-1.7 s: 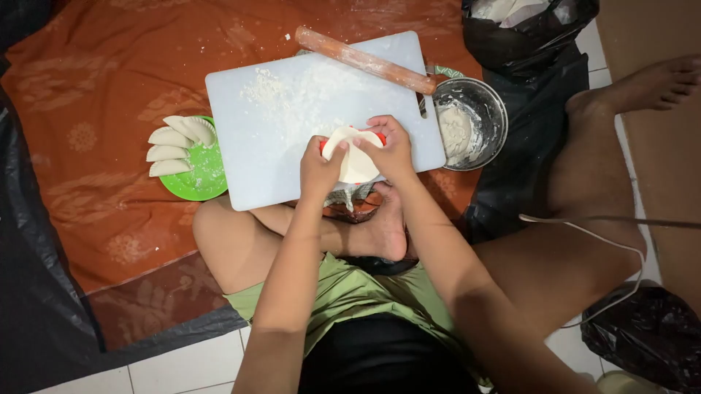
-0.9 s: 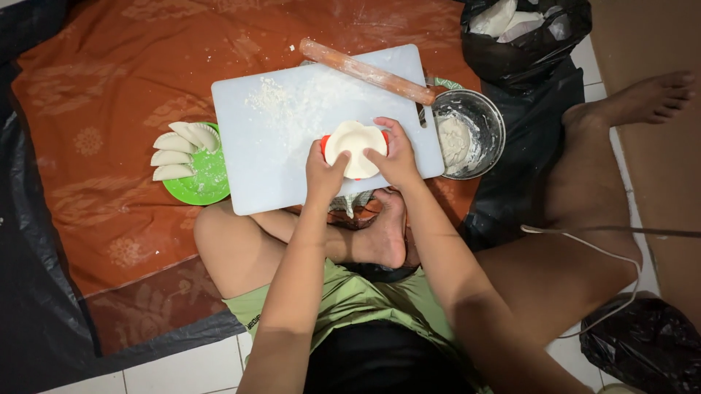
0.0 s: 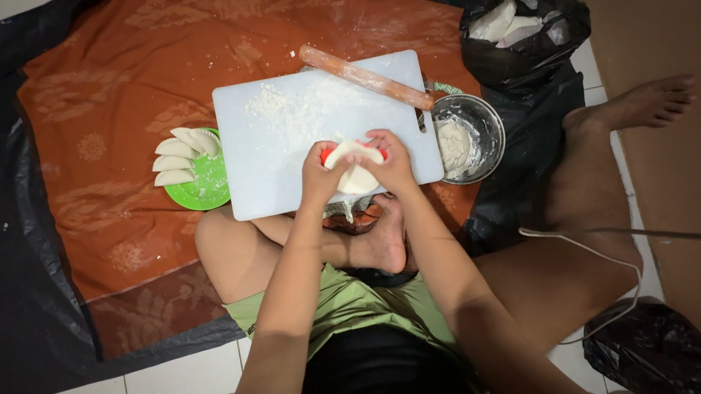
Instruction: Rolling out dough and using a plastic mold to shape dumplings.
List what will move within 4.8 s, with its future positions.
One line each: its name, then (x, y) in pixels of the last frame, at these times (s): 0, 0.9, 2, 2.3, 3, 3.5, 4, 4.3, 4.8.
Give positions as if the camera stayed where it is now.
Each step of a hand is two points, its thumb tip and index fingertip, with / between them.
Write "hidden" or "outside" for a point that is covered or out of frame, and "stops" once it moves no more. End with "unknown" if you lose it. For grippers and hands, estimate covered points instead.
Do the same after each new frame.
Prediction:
red plastic dumpling mold: (354, 158) (352, 157) (353, 158) (349, 154) (402, 176) (400, 175) (355, 158) (353, 146) (342, 130)
white dough wrapper / dumpling: (355, 166) (352, 164) (352, 159) (354, 152) (403, 178) (402, 177) hidden hidden hidden
small piece of white dough: hidden hidden hidden hidden hidden hidden (364, 157) (374, 141) (373, 140)
left hand: (353, 157)/(339, 147) (345, 151)/(336, 145) (319, 171)/(326, 154) (362, 169)/(340, 141) (419, 176)/(406, 171) (415, 172)/(404, 171) (372, 163)/(365, 154) (363, 154)/(349, 142) (336, 127)/(326, 122)
right hand: (358, 159)/(370, 134) (357, 154)/(365, 130) (374, 154)/(375, 115) (383, 140)/(365, 113) (475, 147)/(412, 160) (452, 139)/(415, 161) (370, 161)/(373, 146) (383, 147)/(386, 135) (371, 151)/(369, 129)

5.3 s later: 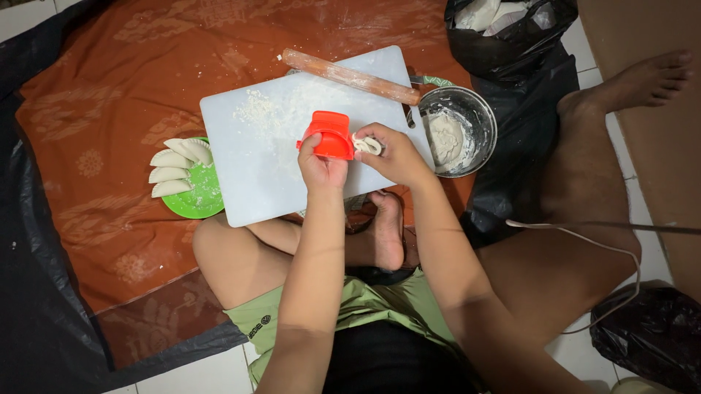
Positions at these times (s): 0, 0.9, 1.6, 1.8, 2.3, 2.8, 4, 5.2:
red plastic dumpling mold: (328, 136) (333, 133) (339, 134) (333, 138) (328, 160) (319, 162) (323, 174) (240, 117)
white dough wrapper / dumpling: hidden (315, 146) (312, 138) (300, 162) (215, 179) (207, 152) stops
left hand: (317, 135)/(312, 131) (341, 145)/(292, 112) (321, 143)/(303, 132) (285, 150)/(290, 142) (215, 162)/(198, 171) (223, 166)/(207, 163) (170, 156)/(166, 150) (359, 148)/(357, 126)
right hand: (359, 158)/(358, 138) (353, 144)/(359, 119) (354, 145)/(361, 131) (363, 145)/(367, 133) (359, 159)/(362, 149) (345, 159)/(347, 149) (345, 157)/(349, 146) (396, 139)/(389, 117)

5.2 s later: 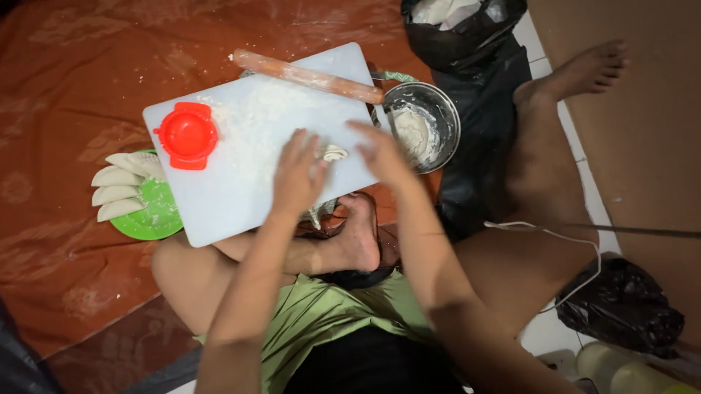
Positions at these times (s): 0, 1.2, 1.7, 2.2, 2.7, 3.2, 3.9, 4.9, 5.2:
left hand: (322, 160)/(318, 138) (347, 156)/(352, 152) stops
right hand: (359, 148)/(349, 127) (417, 120)/(420, 111) (421, 125)/(429, 117) (414, 140)/(427, 123) (427, 132)/(430, 120) (420, 129)/(421, 117) (404, 125)/(410, 117) (399, 129)/(408, 123) (405, 129)/(414, 115)

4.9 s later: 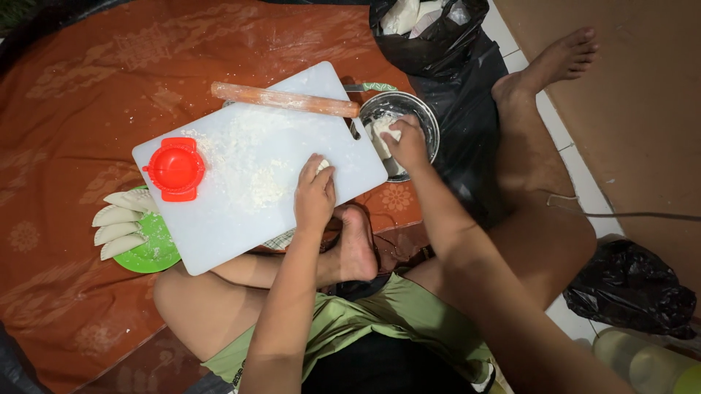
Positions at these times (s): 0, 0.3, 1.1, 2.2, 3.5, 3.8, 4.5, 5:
small piece of white dough: (323, 165) (324, 164) (324, 165) (318, 173) (314, 177) (314, 178) hidden hidden
left hand: (329, 177)/(334, 170) (329, 175)/(334, 170) (330, 176)/(335, 170) (321, 171)/(320, 160) (318, 170)/(318, 163) (319, 171)/(320, 163) (320, 169)/(321, 161) (324, 172)/(326, 164)
right hand: (382, 137)/(390, 130) (388, 136)/(396, 121) (389, 142)/(392, 128) (388, 141)/(390, 129) (387, 139)/(395, 131) (390, 137)/(388, 132) (395, 141)/(387, 132) (398, 143)/(397, 138)

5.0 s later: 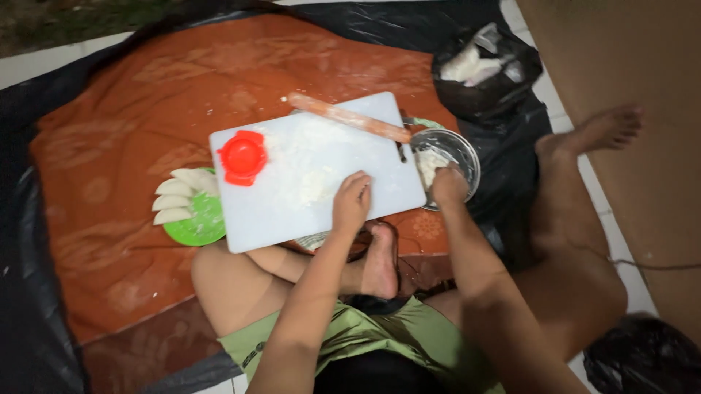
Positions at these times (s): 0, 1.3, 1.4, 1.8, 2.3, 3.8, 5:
small piece of white dough: hidden (347, 173) (334, 176) (318, 181) hidden (344, 164) hidden
left hand: (367, 188)/(370, 180) (325, 156)/(343, 154) (317, 155)/(331, 153) (302, 155)/(321, 178) (266, 157)/(298, 165) (292, 161)/(316, 159) (311, 133)/(319, 139)
right hand: (436, 180)/(436, 175) (348, 189)/(356, 167) (338, 196)/(338, 181) (325, 191)/(325, 185) (301, 171)/(314, 180) (322, 155)/(340, 175) (345, 161)/(332, 169)

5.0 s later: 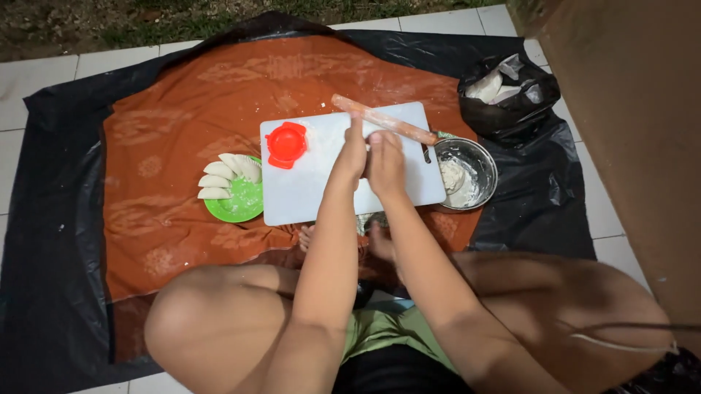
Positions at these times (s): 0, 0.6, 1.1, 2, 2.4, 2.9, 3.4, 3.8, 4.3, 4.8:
small piece of white dough: hidden (370, 159) (341, 167) (355, 163) (344, 174) (398, 167) (369, 172) (346, 177) (401, 178) (322, 176)
left hand: (351, 114)/(353, 129) (357, 147)/(364, 140) (326, 143)/(347, 166) (363, 159)/(364, 159) (316, 148)/(348, 164) (349, 144)/(350, 152) (332, 156)/(343, 166) (324, 150)/(342, 164) (355, 150)/(357, 154) (301, 153)/(323, 168)
right hand: (377, 135)/(364, 146) (391, 129)/(374, 142) (374, 167)/(357, 152) (380, 160)/(365, 157) (376, 169)/(353, 160) (377, 160)/(390, 171) (378, 168)/(361, 155) (365, 170)/(347, 161) (389, 164)/(389, 182) (372, 168)/(353, 160)

